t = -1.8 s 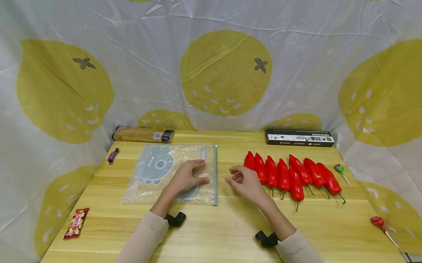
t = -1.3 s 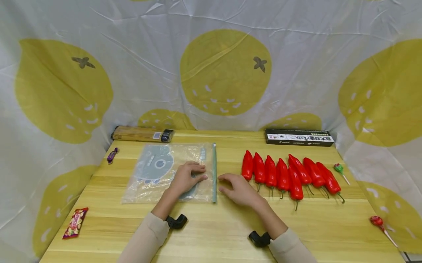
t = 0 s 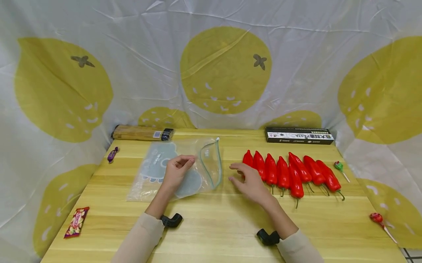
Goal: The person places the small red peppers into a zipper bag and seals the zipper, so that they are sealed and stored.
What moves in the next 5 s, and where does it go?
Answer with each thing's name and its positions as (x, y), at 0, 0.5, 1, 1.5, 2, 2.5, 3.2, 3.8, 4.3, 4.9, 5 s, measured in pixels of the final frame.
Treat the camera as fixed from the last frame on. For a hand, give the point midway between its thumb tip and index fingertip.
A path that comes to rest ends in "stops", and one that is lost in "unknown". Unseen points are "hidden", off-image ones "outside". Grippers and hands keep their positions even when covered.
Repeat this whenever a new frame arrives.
small red pepper: (247, 159) (245, 164) (237, 163) (229, 164) (215, 166) (208, 167) (206, 170) (189, 167) hidden hidden hidden
left hand: (190, 160) (191, 162) (193, 161) (197, 162) stops
right hand: (226, 174) (241, 170) (236, 173) (237, 170) (221, 166) (216, 162) (229, 167) (217, 155) (232, 161) (255, 170) (252, 171)

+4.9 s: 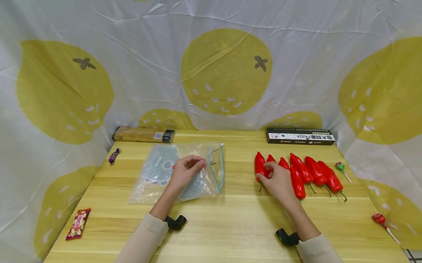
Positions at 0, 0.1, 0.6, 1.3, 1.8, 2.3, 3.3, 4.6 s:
small red pepper: (260, 167) (258, 166) (244, 169) (235, 167) (215, 174) (208, 174) (204, 176) (201, 177)
right hand: (256, 171) (254, 172) (244, 172) (241, 172) (222, 172) (217, 169) (229, 165) (271, 169)

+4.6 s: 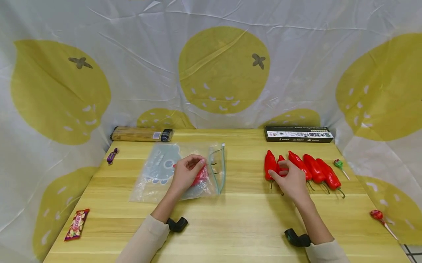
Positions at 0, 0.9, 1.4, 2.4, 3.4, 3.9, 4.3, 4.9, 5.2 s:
small red pepper: (270, 165) (252, 165) (229, 166) (207, 166) (205, 166) (204, 166) hidden hidden hidden
small red pepper: (282, 160) (282, 160) (282, 160) (282, 160) (282, 160) (282, 160) (282, 160) (282, 160) (281, 169)
right hand: (269, 168) (255, 172) (236, 168) (213, 165) (227, 155) (229, 152) (220, 157) (259, 165) (281, 172)

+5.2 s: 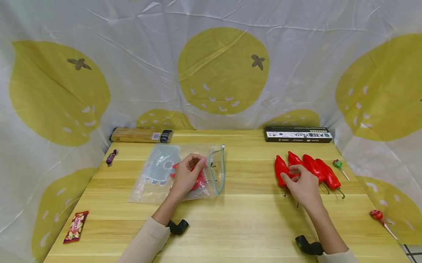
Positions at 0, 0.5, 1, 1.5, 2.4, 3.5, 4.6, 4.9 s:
small red pepper: (282, 171) (266, 170) (260, 170) (245, 167) (213, 164) (208, 164) hidden hidden
right hand: (280, 172) (266, 176) (262, 176) (249, 173) (216, 163) (228, 154) (265, 166) (282, 172)

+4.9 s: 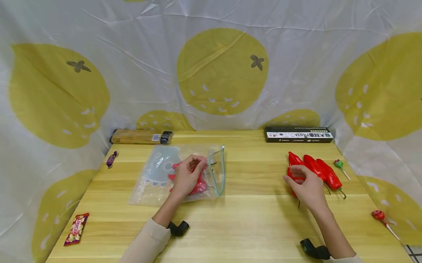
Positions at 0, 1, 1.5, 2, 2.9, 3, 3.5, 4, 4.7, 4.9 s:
small red pepper: (293, 180) (285, 180) (254, 173) (216, 170) (205, 172) (205, 172) (205, 172) hidden hidden hidden
right hand: (282, 172) (284, 186) (258, 176) (223, 169) (219, 165) (225, 163) (230, 163) (218, 165) (272, 166) (289, 166)

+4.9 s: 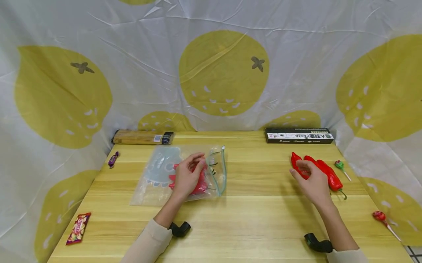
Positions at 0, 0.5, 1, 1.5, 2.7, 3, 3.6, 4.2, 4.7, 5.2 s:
small red pepper: (299, 165) (301, 168) (297, 168) (275, 164) (207, 167) (207, 168) (207, 168) (188, 161) stops
right hand: (289, 167) (301, 172) (297, 175) (280, 170) (214, 164) (226, 161) (232, 165) (224, 162) (230, 161) (282, 165)

